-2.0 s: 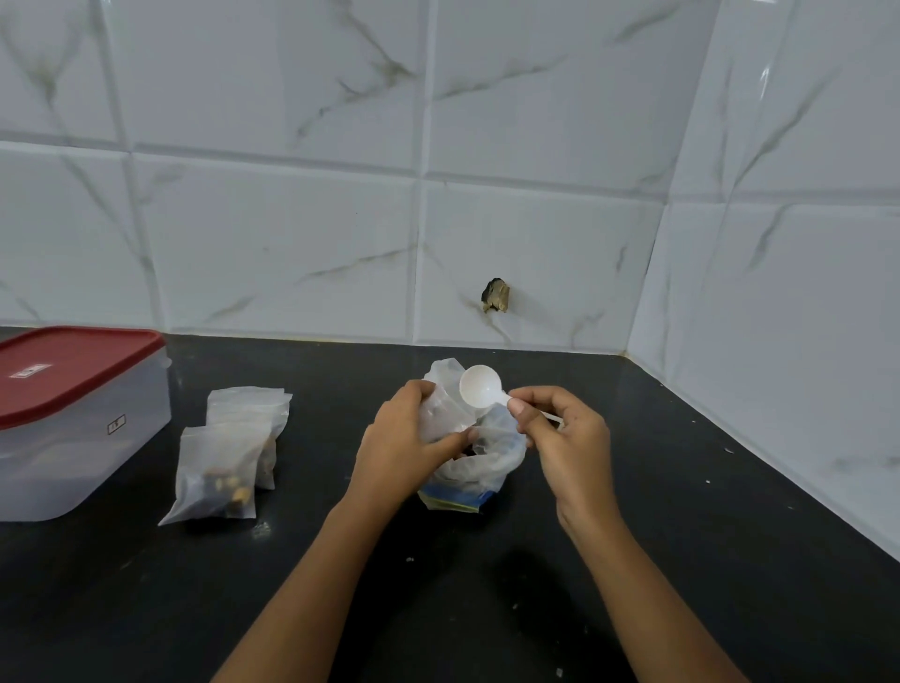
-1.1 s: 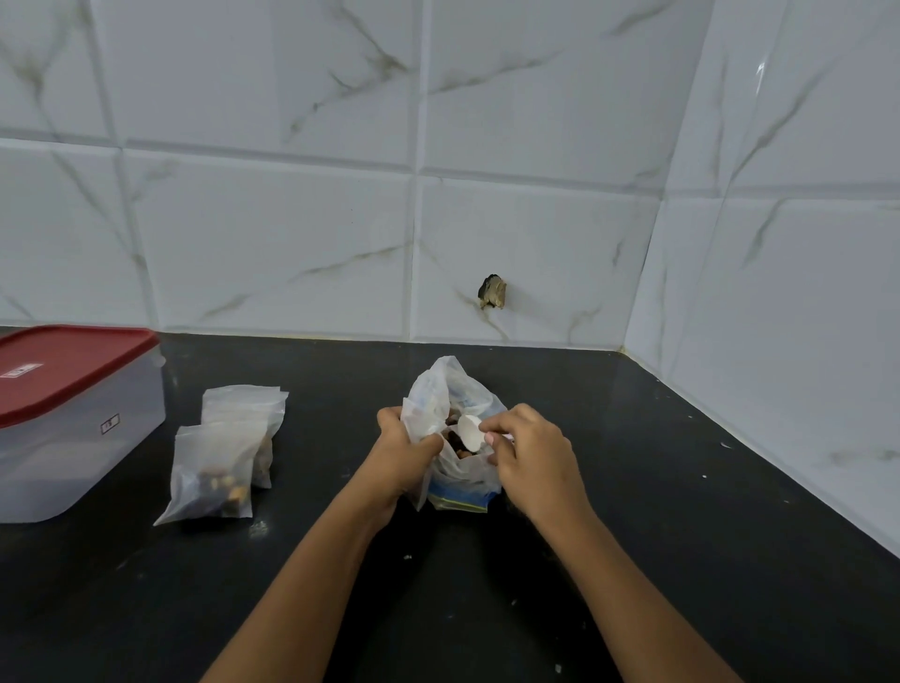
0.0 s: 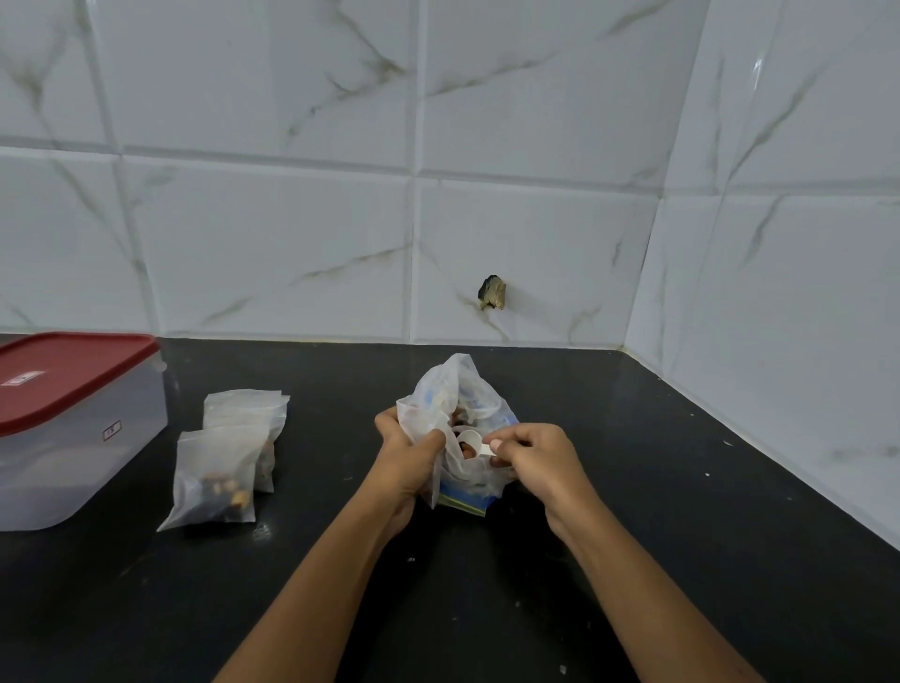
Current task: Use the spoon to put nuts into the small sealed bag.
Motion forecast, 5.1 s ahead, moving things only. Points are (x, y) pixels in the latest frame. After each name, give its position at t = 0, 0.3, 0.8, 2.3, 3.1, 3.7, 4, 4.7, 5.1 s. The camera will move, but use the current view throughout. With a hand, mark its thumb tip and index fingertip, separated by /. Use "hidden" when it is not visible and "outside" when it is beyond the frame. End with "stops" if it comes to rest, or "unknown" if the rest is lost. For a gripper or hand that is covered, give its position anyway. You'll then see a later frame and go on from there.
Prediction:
white plastic measuring spoon: (482, 448) (485, 447) (490, 441) (474, 400) (477, 434) (466, 440) (478, 447) (481, 449) (475, 456)
left hand: (441, 430)/(409, 399) (453, 424)/(414, 400) (464, 426)/(416, 397) (487, 428)/(449, 397) (444, 440)/(420, 407) (437, 442)/(423, 392) (436, 435)/(419, 383) (438, 448)/(415, 380) (453, 449)/(427, 382)
right hand: (496, 441)/(478, 442) (499, 444)/(483, 441) (504, 440)/(489, 435) (486, 402)/(469, 385) (485, 434)/(467, 420) (479, 443)/(457, 431) (494, 439)/(471, 436) (496, 442)/(472, 440) (487, 448)/(466, 444)

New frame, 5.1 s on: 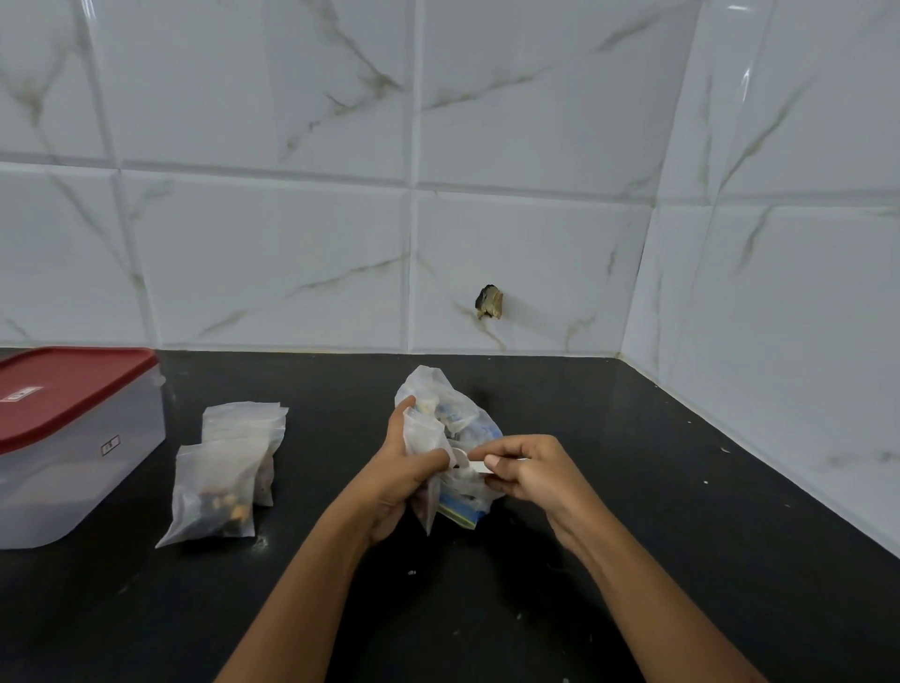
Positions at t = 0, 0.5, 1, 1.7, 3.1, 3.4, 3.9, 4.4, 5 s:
white plastic measuring spoon: (475, 466) (490, 465) (480, 461) (504, 451) (468, 399) (440, 415) (451, 409) (470, 393) (441, 425)
left hand: (453, 460)/(426, 392) (474, 471)/(429, 389) (447, 489)/(427, 402) (460, 475)/(415, 403) (472, 449)/(433, 389) (472, 447)/(435, 383) (470, 448)/(437, 394) (466, 453)/(426, 405) (457, 441)/(426, 402)
right hand: (486, 459)/(465, 455) (502, 461)/(482, 455) (491, 454)/(472, 451) (516, 455)/(497, 446) (499, 413)/(476, 393) (482, 425)/(453, 412) (498, 421)/(466, 408) (498, 421)/(475, 398) (486, 429)/(457, 414)

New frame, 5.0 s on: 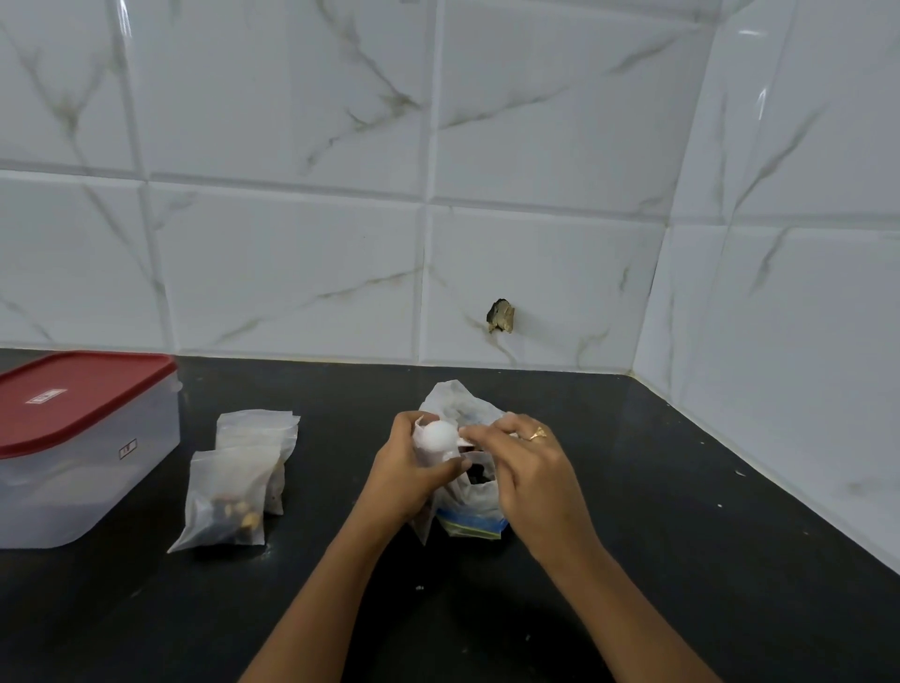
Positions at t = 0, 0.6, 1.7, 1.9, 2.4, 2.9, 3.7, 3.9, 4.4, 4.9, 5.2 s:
white plastic measuring spoon: (453, 439) (457, 440) (450, 435) (452, 434) (482, 448) (495, 452) (518, 459) stops
small clear zip bag of nuts: (432, 469) (433, 465) (440, 465) (441, 464) (444, 467) (461, 463) (378, 461) (384, 458) (386, 464) stops
large blue-zip bag of nuts: (471, 463) (471, 463) (471, 463) (471, 463) (471, 463) (503, 457) (517, 462) stops
left hand: (468, 455)/(438, 415) (473, 446)/(441, 411) (474, 451)/(447, 406) (478, 455)/(445, 410) (474, 452)/(431, 426) (499, 461)/(454, 418) (366, 424)/(367, 428) (373, 420)/(373, 426) (381, 424)/(384, 424) (381, 426)/(383, 430) (371, 422)/(370, 426)
right hand: (498, 445)/(468, 428) (493, 445)/(466, 422) (464, 492)/(454, 451) (485, 458)/(461, 446) (498, 451)/(480, 428) (515, 415)/(499, 412) (412, 437)/(412, 411) (419, 427)/(421, 403) (413, 424)/(418, 400) (398, 430)/(401, 431) (407, 423)/(409, 424)

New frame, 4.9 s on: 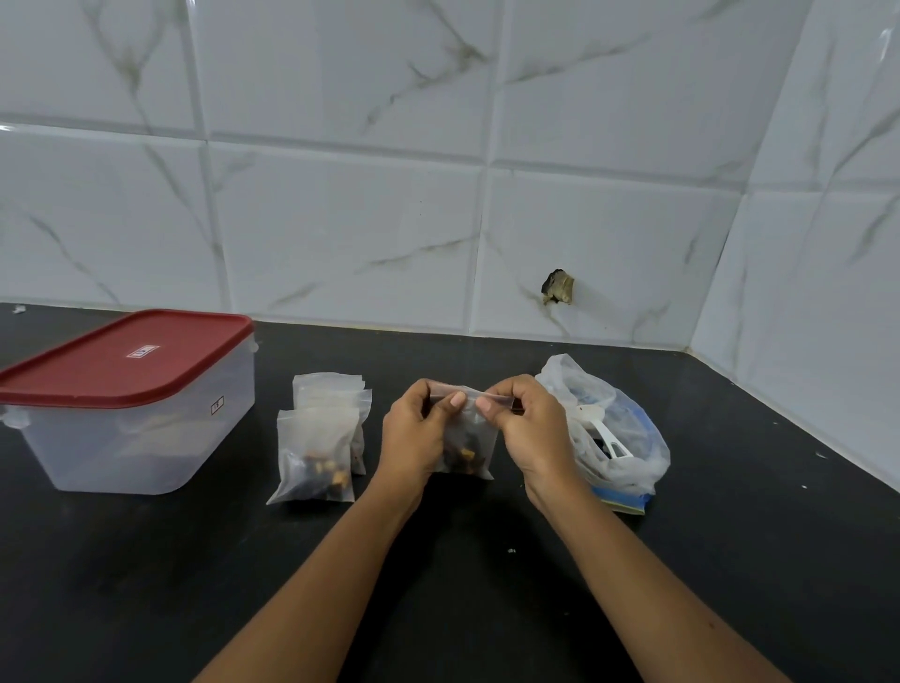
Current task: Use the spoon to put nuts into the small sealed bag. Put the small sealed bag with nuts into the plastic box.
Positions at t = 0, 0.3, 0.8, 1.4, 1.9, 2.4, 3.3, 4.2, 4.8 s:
white plastic measuring spoon: (602, 430) (602, 430) (602, 430) (602, 430) (602, 430) (602, 430) (618, 423) (690, 412) (697, 437)
small clear zip bag of nuts: (465, 434) (470, 431) (465, 429) (447, 445) (322, 468) (322, 467) (319, 480) stops
left hand: (459, 392)/(462, 396) (450, 387)/(450, 392) (438, 387)/(449, 394) (418, 388)/(419, 389) (284, 418)/(273, 416) (273, 433)/(248, 409) (589, 395)/(595, 411) (690, 443)/(682, 406) (648, 415)/(654, 380)
right hand: (477, 396)/(484, 397) (485, 390)/(487, 391) (479, 397)/(482, 399) (484, 411)/(484, 405) (353, 442)/(349, 413) (360, 449)/(356, 407) (631, 411)/(608, 403) (703, 427)/(694, 407) (707, 417)/(692, 418)

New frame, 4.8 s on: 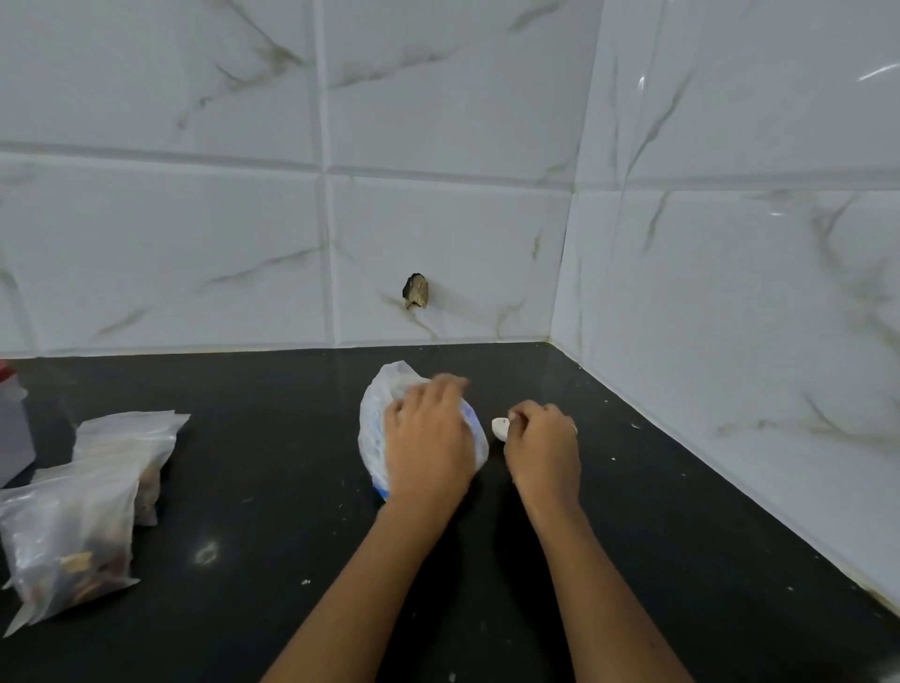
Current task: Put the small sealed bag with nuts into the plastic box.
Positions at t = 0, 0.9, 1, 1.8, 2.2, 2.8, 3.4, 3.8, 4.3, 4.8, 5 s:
large blue-zip bag of nuts: (411, 432) (375, 421) (374, 419) (363, 418) (344, 430) (341, 418) (332, 403) (345, 413) (327, 396) (332, 396) (303, 389)
left hand: (460, 414)/(467, 379) (331, 430)/(326, 394) (340, 414)/(324, 392) (296, 361)/(351, 388) (315, 406)/(293, 375) (264, 362)/(259, 384) (243, 374)/(262, 362) (292, 408)/(263, 385) (248, 450)/(250, 450) (307, 430)/(283, 425) (417, 466)/(359, 428)
right hand: (519, 408)/(512, 409) (410, 424)/(406, 412) (418, 423)/(415, 404) (421, 406)/(424, 379) (384, 433)/(393, 448) (408, 408)/(400, 381) (305, 423)/(341, 339) (262, 355)/(271, 353) (317, 271)/(319, 285) (408, 450)/(408, 412) (405, 416)/(392, 404)

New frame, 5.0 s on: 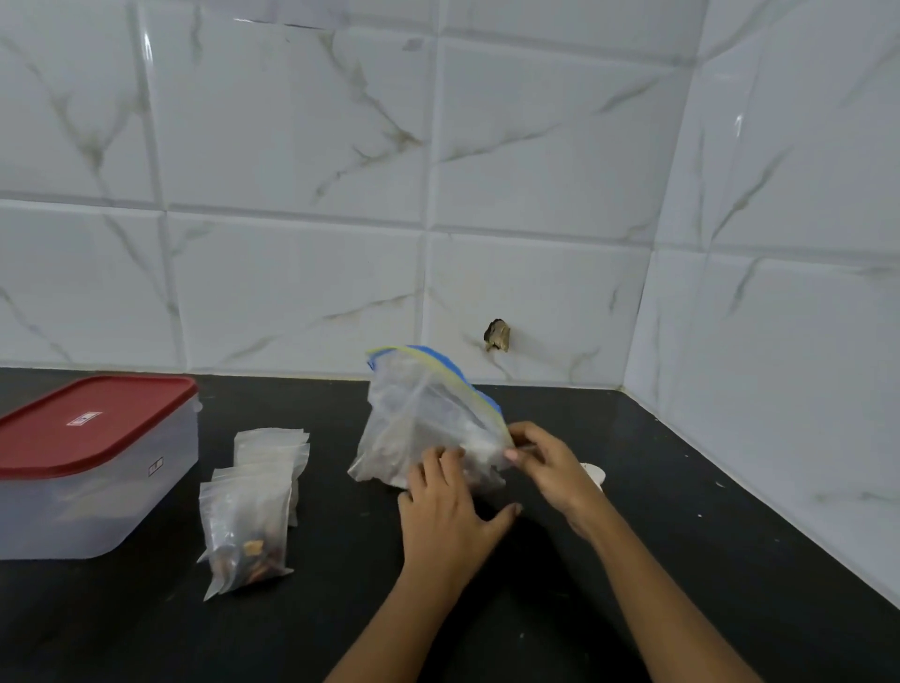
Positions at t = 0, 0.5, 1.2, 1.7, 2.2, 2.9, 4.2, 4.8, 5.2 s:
large blue-zip bag of nuts: (429, 423) (446, 420) (430, 420) (430, 436) (439, 448) (442, 436) (458, 427) (462, 436) (452, 427)
left hand: (522, 501)/(465, 461) (460, 493)/(437, 440) (450, 404)/(422, 383) (453, 452)/(388, 413) (442, 449)/(411, 417) (456, 505)/(387, 443) (421, 510)/(372, 445) (512, 379)/(508, 311) (469, 319)/(494, 307)
right hand: (505, 454)/(494, 441) (501, 407)/(481, 391) (481, 366)/(466, 328) (462, 400)/(448, 394) (486, 404)/(467, 390) (523, 400)/(517, 432) (582, 326)/(568, 318) (569, 367)/(554, 334) (516, 483)/(515, 471)

